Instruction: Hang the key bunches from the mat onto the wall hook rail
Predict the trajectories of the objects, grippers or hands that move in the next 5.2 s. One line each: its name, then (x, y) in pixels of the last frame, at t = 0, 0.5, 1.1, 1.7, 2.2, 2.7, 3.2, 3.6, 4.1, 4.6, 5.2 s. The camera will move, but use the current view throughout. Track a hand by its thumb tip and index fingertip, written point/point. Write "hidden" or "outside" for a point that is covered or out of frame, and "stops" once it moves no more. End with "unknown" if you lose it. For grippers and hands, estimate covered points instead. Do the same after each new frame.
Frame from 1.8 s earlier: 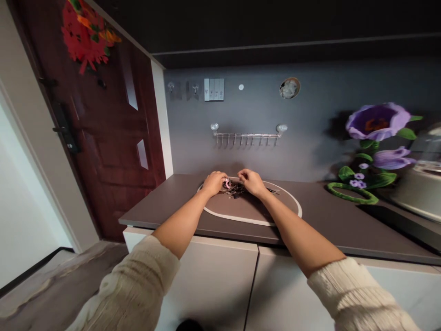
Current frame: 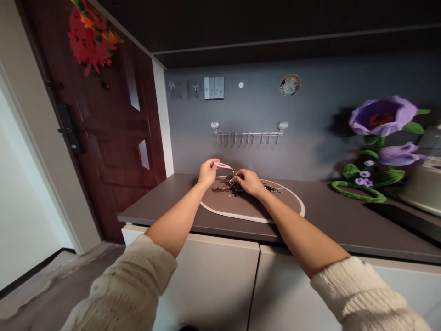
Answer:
key bunch with pink loop strap: (227, 168) (233, 166) (234, 167) (233, 180) (228, 179) (222, 172) (215, 154) (212, 149) (213, 153) stops
left hand: (218, 162)/(221, 161) (219, 163)/(222, 159) (223, 167)/(223, 167) (233, 167)/(233, 167) (230, 166)/(229, 167) (221, 160)/(223, 162) (206, 161)/(209, 163) (204, 161)/(207, 163) (204, 161)/(207, 164) (205, 163)/(209, 166) (222, 172)/(224, 174)
right hand: (235, 177)/(234, 177) (237, 170)/(237, 171) (246, 161)/(244, 163) (238, 166)/(237, 166) (234, 168)/(235, 169) (229, 162)/(231, 164) (224, 146)/(224, 147) (221, 143)/(220, 143) (221, 147)/(220, 147) (227, 149)/(226, 149) (237, 173)/(236, 173)

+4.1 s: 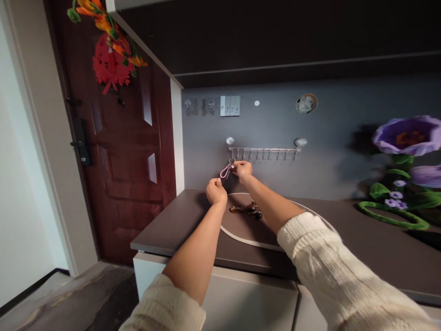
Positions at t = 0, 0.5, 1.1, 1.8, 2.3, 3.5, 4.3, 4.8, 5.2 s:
key bunch with brown leather strap: (238, 210) (238, 210) (238, 210) (247, 207) (247, 204) (245, 202) (244, 207) (249, 212) (253, 211)
left hand: (218, 179)/(221, 181) (220, 181)/(223, 183) (239, 191)/(240, 193) (246, 200)/(247, 201) (243, 198)/(246, 199) (244, 188)/(246, 189) (244, 192)/(247, 192) (244, 192)/(250, 191) (245, 188)/(252, 185)
right hand: (234, 163)/(233, 163) (241, 166)/(240, 166) (255, 193)/(254, 192) (255, 207)/(254, 205) (255, 200)/(254, 201) (254, 191)/(252, 190) (252, 192)/(250, 193) stops

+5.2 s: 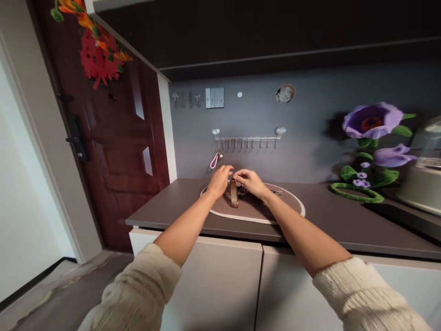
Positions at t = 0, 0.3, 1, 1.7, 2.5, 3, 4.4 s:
key bunch with brown leather strap: (234, 192) (234, 192) (231, 166) (226, 159) stops
left hand: (228, 173)/(234, 170) (227, 171)/(231, 167) (217, 170)/(219, 170) (215, 171)/(219, 173) (216, 173)/(220, 174) (226, 177)/(228, 179) (233, 185)/(234, 187)
right hand: (234, 176)/(234, 178) (234, 175)/(235, 177) (232, 154)/(234, 155) (226, 145)/(225, 148) (228, 153)/(227, 153) (236, 164)/(234, 162) (243, 185)/(240, 185)

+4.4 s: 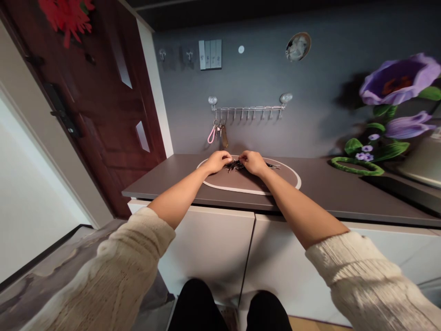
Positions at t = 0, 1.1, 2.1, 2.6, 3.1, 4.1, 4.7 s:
key bunch with black fob: (234, 165) (234, 159) (234, 149) (230, 125) (228, 124) stops
left hand: (231, 159)/(232, 161) (234, 150)/(232, 152) (227, 149)/(229, 152) (222, 149)/(225, 153) (223, 150)/(225, 153) (227, 153)/(228, 156) (234, 166)/(235, 166)
right hand: (241, 159)/(238, 159) (235, 151)/(236, 154) (236, 143)/(238, 145) (236, 120)/(233, 121) (232, 117)/(230, 118) (241, 130)/(239, 131) (246, 153)/(244, 154)

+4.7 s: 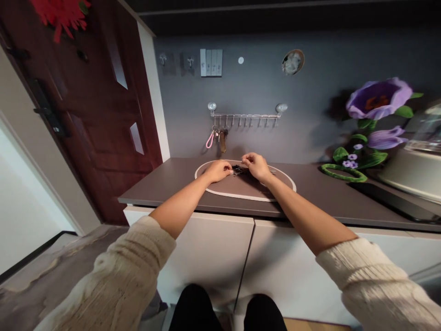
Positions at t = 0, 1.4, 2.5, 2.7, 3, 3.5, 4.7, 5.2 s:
key bunch with round silver tag: (236, 170) (234, 164) (235, 157) (235, 157) (236, 156) (236, 156) (237, 147) (234, 131)
left hand: (232, 171)/(233, 171) (226, 160)/(227, 164) (229, 155)/(230, 159) (229, 154)/(230, 158) (231, 155)/(232, 159) (229, 156)/(230, 161) (226, 159)/(228, 162) (226, 160)/(228, 163)
right hand: (243, 159)/(242, 160) (241, 164)/(238, 163) (236, 161)/(238, 162) (239, 159)/(239, 161) (242, 157)/(241, 157) (245, 154)/(243, 156) (239, 141)/(239, 143) (239, 125)/(235, 126)

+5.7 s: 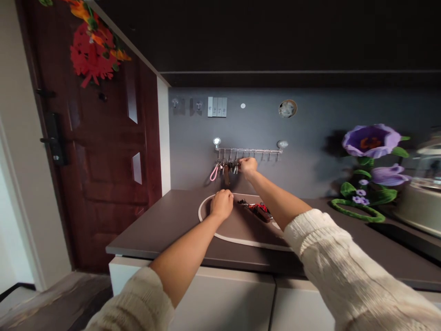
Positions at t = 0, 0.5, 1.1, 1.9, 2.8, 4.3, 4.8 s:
small black-headed key bunch: (243, 202) (243, 202) (243, 202) (243, 202) (242, 194) (251, 179) (247, 165)
left hand: (231, 195)/(233, 199) (231, 196)/(232, 200) (227, 198)/(227, 198) (239, 201)/(240, 200) (238, 190)/(240, 190) (242, 186)/(241, 188) (241, 190)/(242, 192)
right hand: (240, 160)/(237, 161) (240, 164)/(238, 165) (245, 174)/(243, 173) (252, 194)/(247, 190) (245, 192)/(243, 191) (251, 173)/(253, 177) (248, 162)/(248, 161)

